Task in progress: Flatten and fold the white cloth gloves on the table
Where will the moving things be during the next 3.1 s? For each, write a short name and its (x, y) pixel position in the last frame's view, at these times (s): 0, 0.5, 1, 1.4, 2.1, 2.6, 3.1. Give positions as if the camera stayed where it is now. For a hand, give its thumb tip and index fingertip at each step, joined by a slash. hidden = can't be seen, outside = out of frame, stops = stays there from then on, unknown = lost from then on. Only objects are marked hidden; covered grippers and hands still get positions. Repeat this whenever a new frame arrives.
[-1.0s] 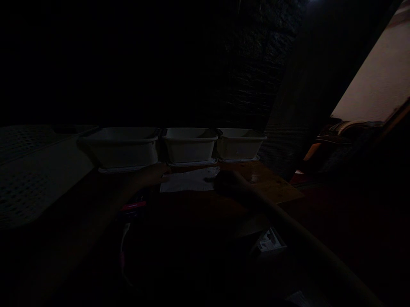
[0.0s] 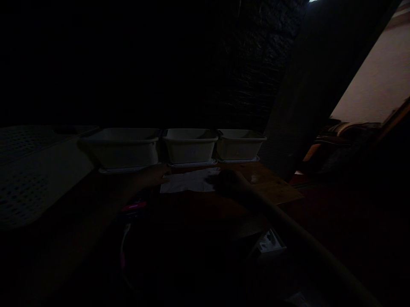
white cloth glove: (192, 181) (193, 182) (194, 181) (197, 182) (202, 180) stops
left hand: (168, 178)/(171, 176) (172, 176)/(175, 174) (175, 187)/(174, 184) (176, 195)/(173, 189) (180, 192)/(174, 189) stops

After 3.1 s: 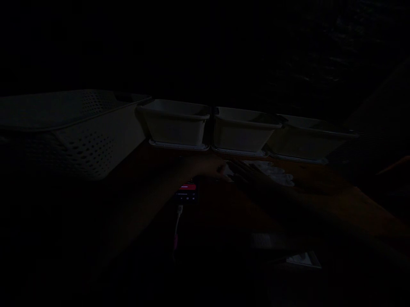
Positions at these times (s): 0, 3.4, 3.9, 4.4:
right hand: (242, 190)/(225, 176) (276, 172)/(275, 165) (276, 174)/(274, 166) (276, 176)/(275, 167)

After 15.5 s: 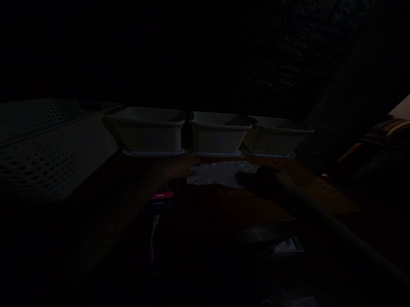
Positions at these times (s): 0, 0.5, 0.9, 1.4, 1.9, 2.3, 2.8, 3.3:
right hand: (253, 185)/(255, 183) (252, 185)/(256, 184) (250, 183)/(255, 185) (248, 184)/(253, 187) (251, 184)/(258, 190) (250, 182)/(251, 191) (253, 179)/(256, 184) (250, 181)/(253, 183)

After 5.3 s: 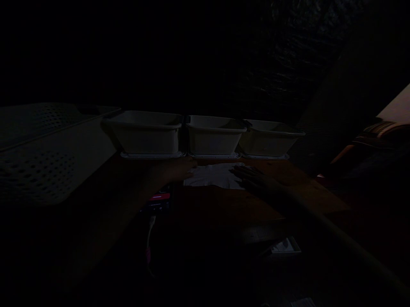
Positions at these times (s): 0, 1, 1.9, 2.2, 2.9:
white cloth glove: (217, 176) (225, 172) stops
right hand: (243, 183)/(232, 172) (204, 179)/(198, 167) (206, 181)/(201, 169) (207, 179)/(203, 167) (219, 180)/(215, 168)

